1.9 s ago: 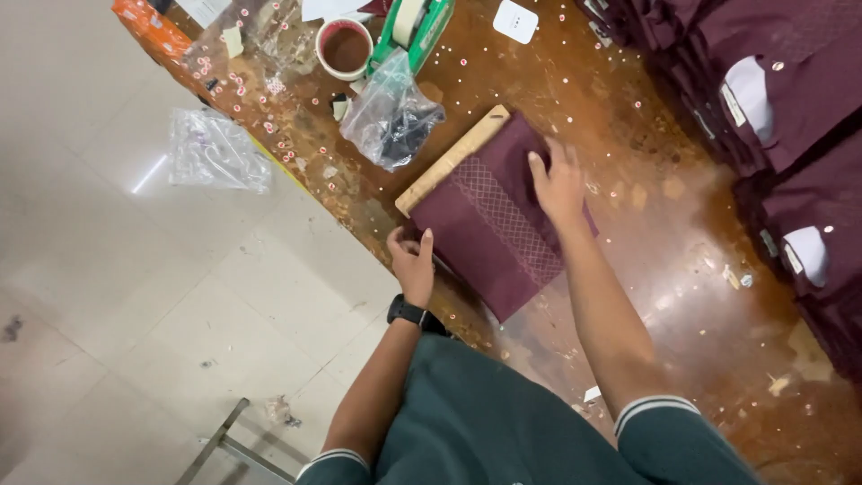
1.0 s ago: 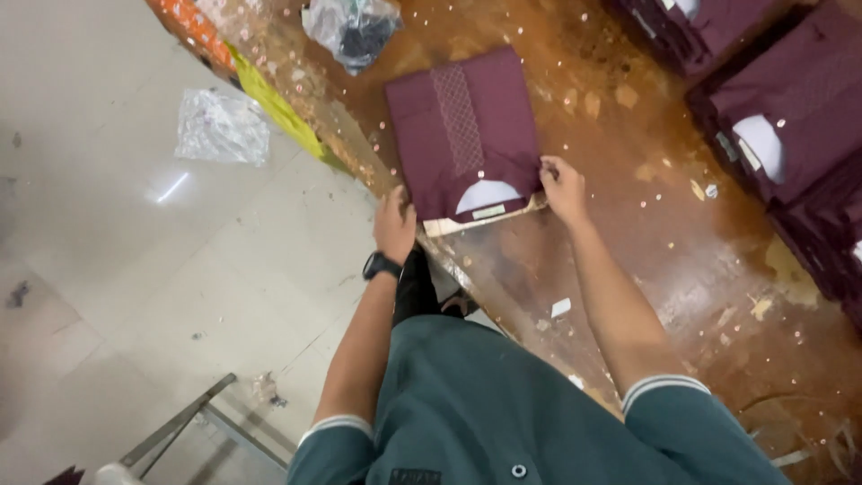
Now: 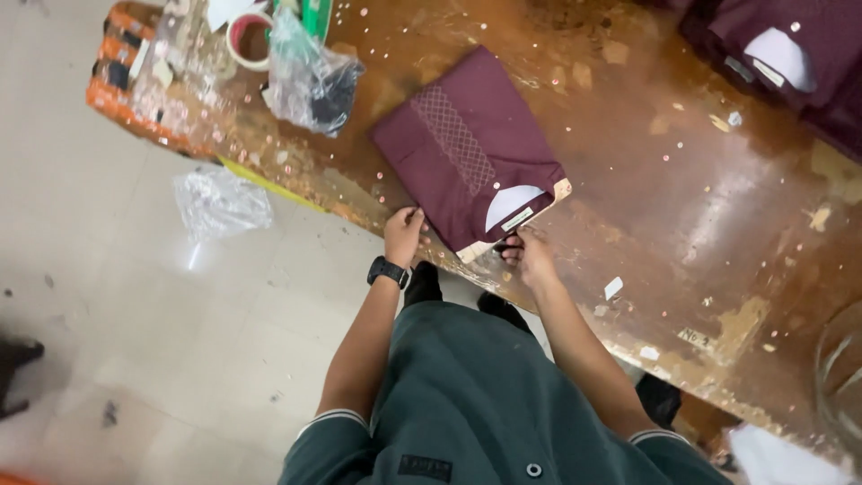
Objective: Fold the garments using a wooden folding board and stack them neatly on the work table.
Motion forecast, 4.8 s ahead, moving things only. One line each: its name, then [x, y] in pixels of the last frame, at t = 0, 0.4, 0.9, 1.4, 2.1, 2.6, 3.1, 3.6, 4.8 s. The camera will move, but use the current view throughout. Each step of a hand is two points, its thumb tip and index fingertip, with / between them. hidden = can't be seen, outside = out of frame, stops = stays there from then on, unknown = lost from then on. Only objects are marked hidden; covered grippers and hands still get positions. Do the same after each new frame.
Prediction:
wooden folding board: [512, 229] [585, 280] [694, 163] stops
maroon shirt with patterned stripe: [467, 152] [472, 149] [455, 150] [470, 190] [806, 132] outside [808, 5] stops
left hand: [421, 211]/[419, 210] [420, 208]/[423, 208] [402, 201]/[397, 203] [410, 208]/[402, 196] [767, 101]/[780, 68] [744, 14]/outside [583, 243]/[594, 222] [467, 343]/[459, 323] outside
right hand: [520, 228]/[515, 231] [624, 337]/[626, 338] [562, 158]/[574, 149] [519, 207]/[523, 188] outside [836, 117]/outside [587, 275]/[596, 252] [479, 329]/[468, 312] outside

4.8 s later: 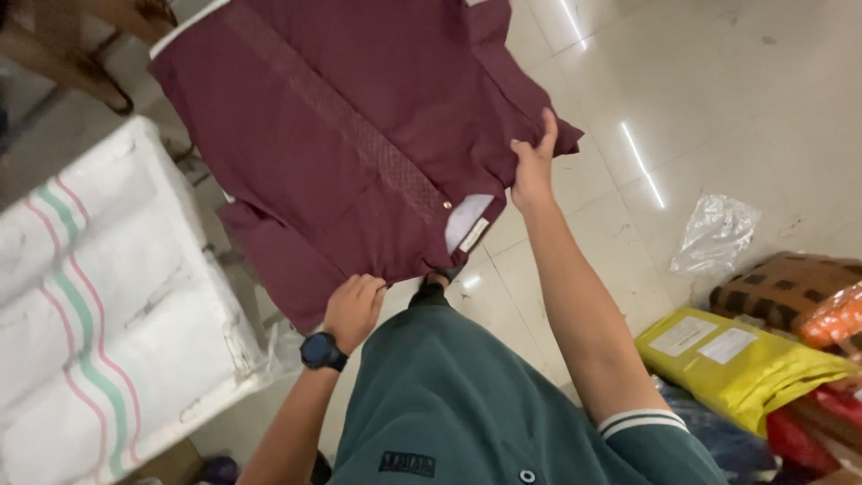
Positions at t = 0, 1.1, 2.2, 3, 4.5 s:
maroon shirt with patterned stripe: [357, 135] outside outside outside outside
left hand: [386, 289]/[384, 284] outside outside outside outside
right hand: [510, 136]/[546, 106] outside outside outside unknown

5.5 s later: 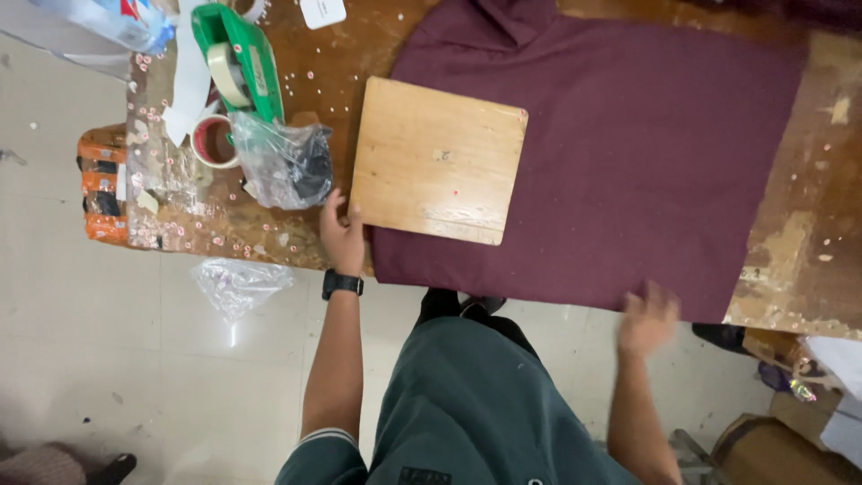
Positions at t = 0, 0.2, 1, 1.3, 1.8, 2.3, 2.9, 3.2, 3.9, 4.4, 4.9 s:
wooden folding board: [439, 160] [357, 162] stops
maroon shirt with patterned stripe: [579, 162] [579, 162] [594, 162] [596, 148] [583, 147] [581, 142] [572, 186] [572, 188] [562, 191] [523, 175] [499, 173]
left hand: [352, 207]/[333, 193] [347, 271]/[339, 267] [405, 165]/[392, 145] [460, 196]/[460, 174] [496, 212]/[496, 190] outside [420, 171]/[413, 165] [459, 153]/[447, 128] [547, 203]/[541, 176] [705, 288]/[727, 259] [648, 256]/[630, 251]
right hand: [630, 296]/[647, 289] [671, 340]/[671, 344] [759, 260]/[763, 255] [588, 250]/[604, 235] [714, 254]/[733, 254] [742, 75]/[752, 53] [748, 223]/[751, 206] [644, 210]/[666, 189] [672, 193]/[687, 171] [780, 167]/[794, 151] [683, 145]/[681, 130]

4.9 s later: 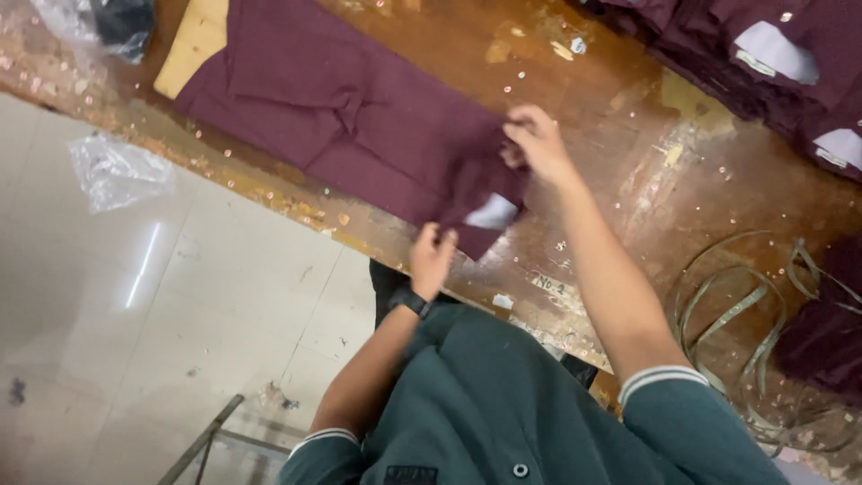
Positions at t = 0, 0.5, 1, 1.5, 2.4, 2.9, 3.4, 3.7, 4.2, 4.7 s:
maroon shirt with patterned stripe: [357, 115] [355, 121] [357, 118] [354, 118] [360, 124] [354, 125] [352, 125] [315, 108] [236, 72] [233, 55]
left hand: [454, 235]/[445, 228] [468, 243]/[466, 226] [474, 232]/[476, 224] [473, 230]/[478, 225] [445, 233]/[443, 216] [445, 232]/[443, 214] [467, 273]/[451, 225] [391, 192]/[403, 199] [150, 72]/[156, 68] [176, 90]/[182, 98]
right hand: [511, 133]/[516, 119] [514, 200]/[517, 186] [504, 193]/[519, 186] [531, 177]/[542, 174] [443, 191]/[450, 193] [602, 202]/[604, 204] [500, 204]/[486, 192] [412, 145]/[413, 139] [191, 26]/[202, 30] outside

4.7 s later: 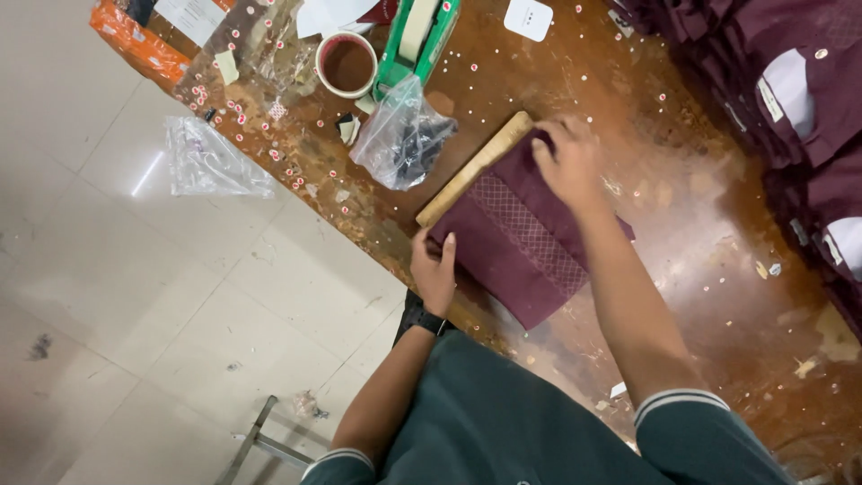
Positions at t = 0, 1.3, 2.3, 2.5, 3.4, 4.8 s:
wooden folding board: [474, 170] [535, 288] [613, 363] [687, 308] hidden [721, 239]
maroon shirt with patterned stripe: [519, 229] [534, 242] [539, 245] [524, 252] [820, 338] hidden
left hand: [445, 236]/[434, 232] [487, 314]/[472, 298] [476, 284]/[466, 277] [454, 280]/[445, 271] [791, 323]/[803, 296] [404, 430]/[390, 419]
right hand: [533, 142]/[537, 128] [606, 260]/[614, 247] [632, 441]/[626, 449] [641, 349]/[660, 355] [833, 367]/[841, 338] [454, 408]/[445, 390]

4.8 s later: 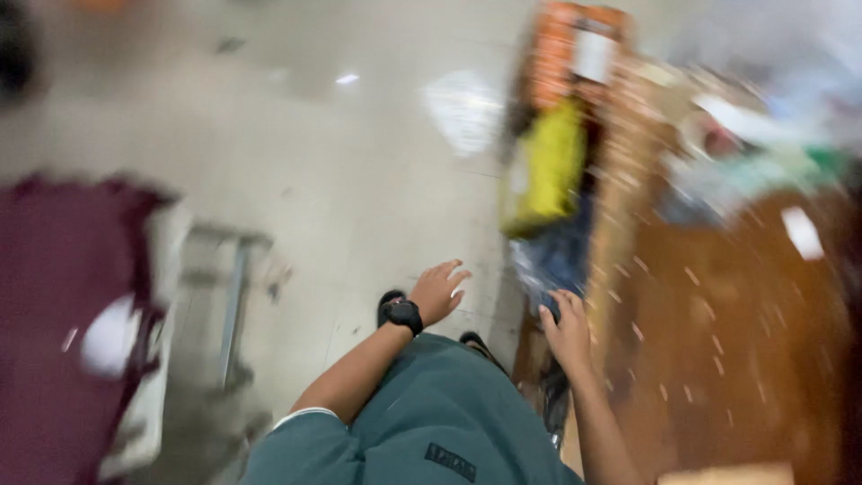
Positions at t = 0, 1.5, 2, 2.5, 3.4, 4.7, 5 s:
wooden folding board: [694, 476] [694, 476] [694, 476] [694, 476] [694, 476] outside hidden
maroon shirt with patterned stripe: [61, 323] [267, 219] [515, 407] outside [696, 432] [680, 428] [680, 428]
left hand: [461, 296]/[470, 275] [297, 211]/[299, 206] [562, 388]/[549, 383] [658, 398]/[645, 396] [710, 355]/[731, 348] [690, 458]/[703, 463] [698, 411]/[713, 418]
right hand: [541, 309]/[548, 294] [470, 310]/[475, 293] outside unknown

